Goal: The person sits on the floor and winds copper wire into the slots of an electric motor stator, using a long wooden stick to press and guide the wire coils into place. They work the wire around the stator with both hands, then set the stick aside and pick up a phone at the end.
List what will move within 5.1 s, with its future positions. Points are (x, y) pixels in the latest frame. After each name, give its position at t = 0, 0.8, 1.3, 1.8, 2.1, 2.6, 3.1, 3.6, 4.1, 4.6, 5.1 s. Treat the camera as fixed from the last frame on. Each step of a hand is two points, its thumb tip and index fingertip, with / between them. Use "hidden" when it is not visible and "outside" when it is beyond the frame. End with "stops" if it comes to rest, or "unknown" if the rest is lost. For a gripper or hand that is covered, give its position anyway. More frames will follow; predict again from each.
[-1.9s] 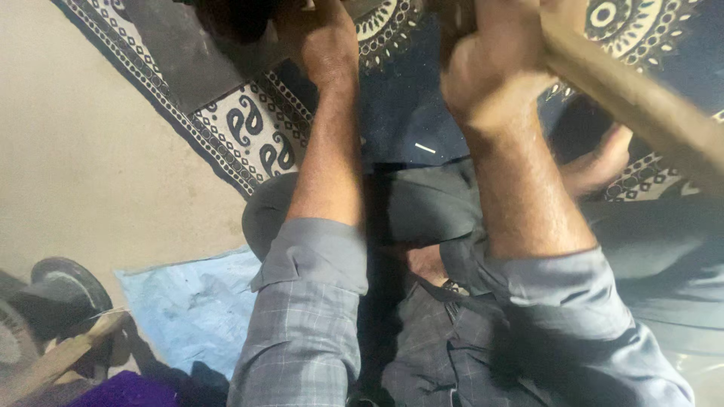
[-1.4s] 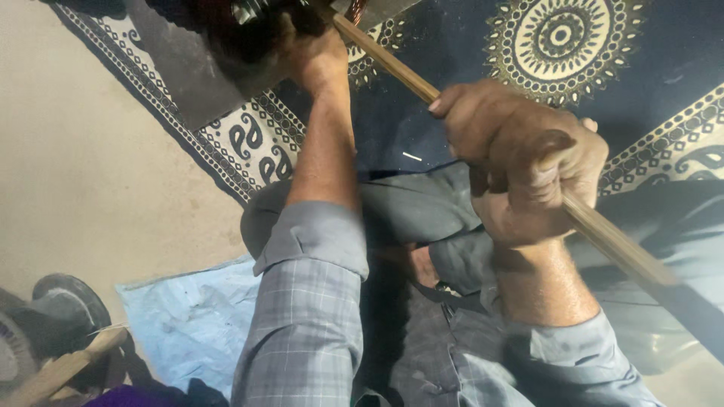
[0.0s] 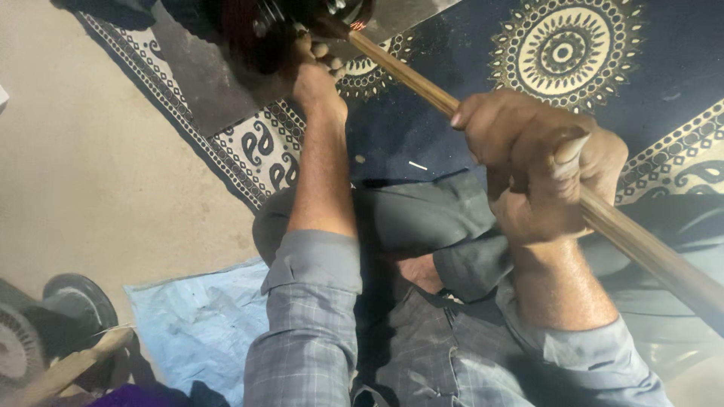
long wooden stick: (566, 190) (515, 51) (516, 80) (534, 86) (568, 89) (487, 79) (482, 111) outside outside (455, 84) outside
copper wire coil: (355, 20) (360, 23) (372, 21) (379, 18) (381, 22) (396, 18) (389, 4) outside outside stops
left hand: (302, 38)/(312, 35) (375, 48)/(322, 25) (381, 36)/(353, 22) (362, 31)/(371, 46) (367, 18)/(364, 29) (378, 11)/(372, 19) (405, 17)/(346, 1) (429, 40)/outside (431, 40)/(364, 2) (431, 58)/(367, 6) (425, 41)/(366, 8)
right hand: (580, 150)/(522, 187) (594, 56)/(584, 82) (532, 113)/(574, 118) (558, 125)/(583, 127) (594, 161)/(608, 161) (484, 122)/(510, 106) (441, 68)/(433, 90) outside/(456, 12) outside (396, 28)/(413, 71) outside

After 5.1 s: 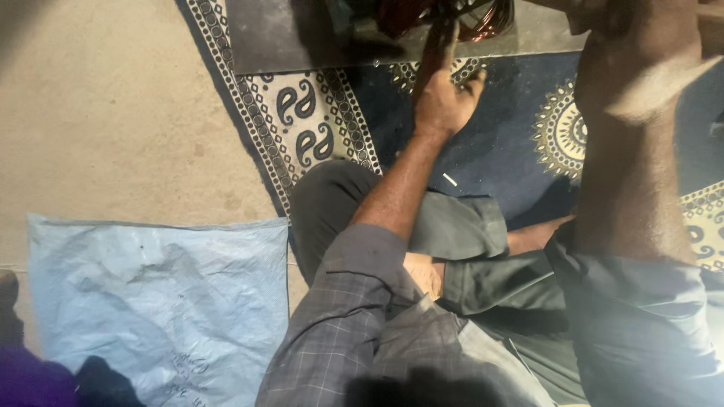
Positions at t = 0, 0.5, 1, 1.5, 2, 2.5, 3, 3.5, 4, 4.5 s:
long wooden stick: (633, 18) (637, 39) (615, 131) (626, 156) (643, 145) (596, 99) (640, 158) (609, 187) (653, 190) (642, 149)
copper wire coil: (486, 23) (486, 23) (479, 26) (479, 28) (479, 30) (469, 31) (485, 14) (471, 24) (468, 21) (447, 33)
left hand: (478, 74)/(450, 21) (470, 63)/(430, 14) (462, 61)/(427, 15) (467, 60)/(433, 12) (468, 69)/(432, 19) (461, 73)/(430, 12) (461, 53)/(431, 1) (446, 71)/(426, 16) (432, 52)/(444, 18) (424, 57)/(439, 36)
right hand: outside/(620, 29) outside/(621, 41) (619, 78)/(567, 106) (661, 140)/(602, 164) (691, 142)/(622, 146) (601, 50)/(543, 68) (637, 109)/(572, 133) (630, 141)/(562, 168) (680, 159)/(625, 173) (701, 123)/(628, 124)

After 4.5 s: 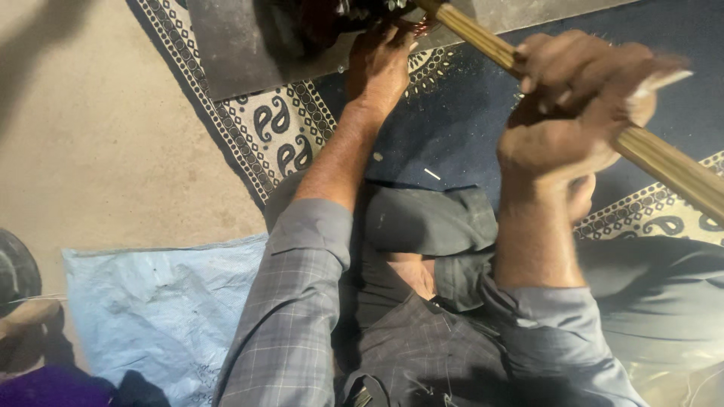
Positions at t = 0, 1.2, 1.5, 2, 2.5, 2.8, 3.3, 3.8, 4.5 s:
long wooden stick: (600, 122) (573, 120) (561, 144) (542, 199) (577, 213) (582, 213) (530, 108) (509, 132) (505, 89)
copper wire coil: (419, 25) (401, 29) (397, 19) (388, 39) (381, 44) (384, 41) (383, 52) (387, 46) (394, 54)
left hand: (399, 52)/(411, 29) (396, 50)/(400, 38) (391, 76)/(390, 39) (347, 47)/(343, 63) (340, 26)/(327, 21) (348, 22)/(338, 10) (353, 38)/(342, 33) (363, 22)/(341, 22) (360, 29)/(357, 40)
right hand: (653, 86)/(584, 97) (605, 46)/(528, 92) (595, 68)/(516, 113) (569, 145)/(504, 170) (609, 183)/(527, 192) (635, 176)/(532, 193) (545, 46)/(482, 66) (517, 53)/(459, 82) (503, 16)/(462, 36)

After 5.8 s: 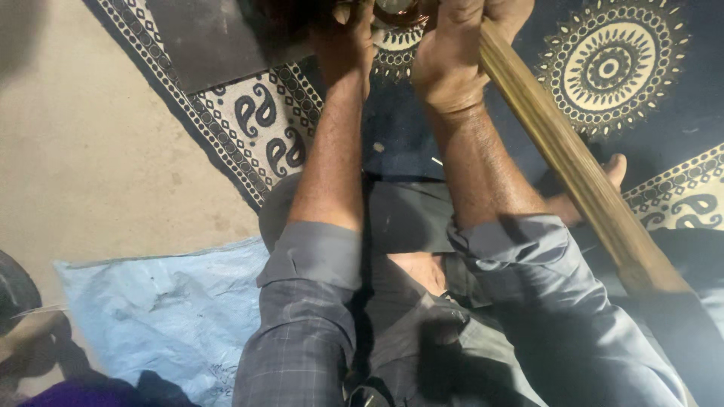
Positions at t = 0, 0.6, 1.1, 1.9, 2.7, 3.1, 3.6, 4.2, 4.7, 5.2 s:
long wooden stick: (500, 59) (524, 225) (566, 131) (541, 185) (579, 135) (591, 211) (607, 175) (596, 149) (610, 175) outside
copper wire coil: (400, 17) outside (404, 8) outside (403, 9) outside outside outside outside outside
left hand: outside/(356, 6) outside outside outside outside outside (322, 36)/(328, 11) outside outside (304, 26)/(298, 8)
right hand: outside/(450, 1) (530, 171)/(480, 171) (593, 65)/(511, 81) (552, 103)/(487, 133) (614, 55)/(527, 95) (626, 134)/(535, 168) (647, 116)/(547, 137) (627, 53)/(529, 113) (648, 86)/(540, 137) outside/(653, 150)

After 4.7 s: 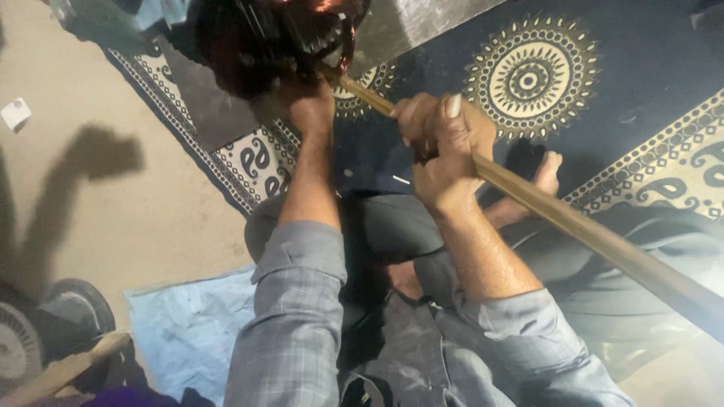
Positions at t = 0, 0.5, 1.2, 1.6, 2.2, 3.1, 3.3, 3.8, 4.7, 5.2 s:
long wooden stick: (478, 166) (542, 158) (544, 198) (494, 153) (473, 156) (467, 131) (462, 151) (449, 143) (442, 132) (438, 200)
left hand: (318, 59)/(284, 51) (294, 93)/(289, 81) (327, 83)/(331, 72) (336, 80)/(329, 67) (329, 94)/(323, 73) (331, 91)/(325, 68) (326, 95)/(325, 73) (339, 92)/(335, 82) (334, 87)/(338, 70) (352, 95)/(345, 86)
right hand: (464, 98)/(432, 146) (552, 107)/(491, 142) (647, 211)/(558, 203) (498, 123)/(451, 136) (460, 92)/(429, 136) (446, 69)/(421, 110) (447, 93)/(420, 121) (423, 68)/(405, 110) (420, 61)/(398, 102) (412, 139)/(399, 160)

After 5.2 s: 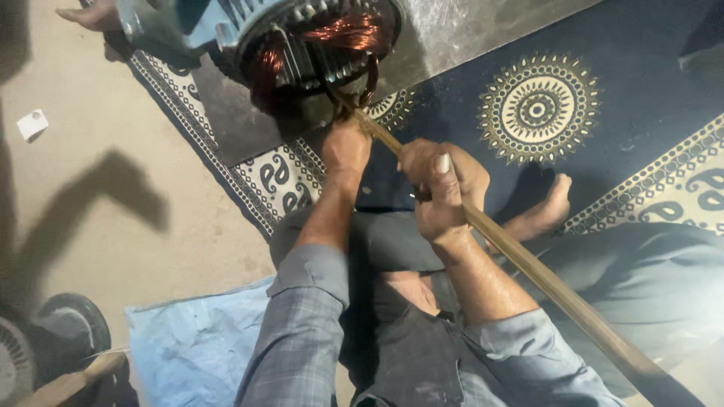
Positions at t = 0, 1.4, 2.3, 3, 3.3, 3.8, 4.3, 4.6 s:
long wooden stick: (468, 213) (466, 204) (473, 223) (430, 165) (443, 223) (444, 155) (458, 200) (472, 173)
copper wire coil: (365, 93) (372, 92) (376, 87) (383, 87) (384, 87) (389, 97) (387, 83) (383, 96)
left hand: (366, 119)/(359, 111) (373, 125)/(365, 101) (344, 94)/(350, 98) (346, 100)/(318, 92) (343, 80)/(338, 93) (363, 101)/(350, 88) (354, 90)/(338, 80) (360, 99)/(345, 88)
right hand: (448, 155)/(428, 177) (443, 165)/(429, 181) (457, 184)/(441, 199) (391, 101)/(387, 123) (418, 178)/(409, 193) (420, 115)/(417, 131) (433, 156)/(427, 171) (450, 131)/(437, 146)

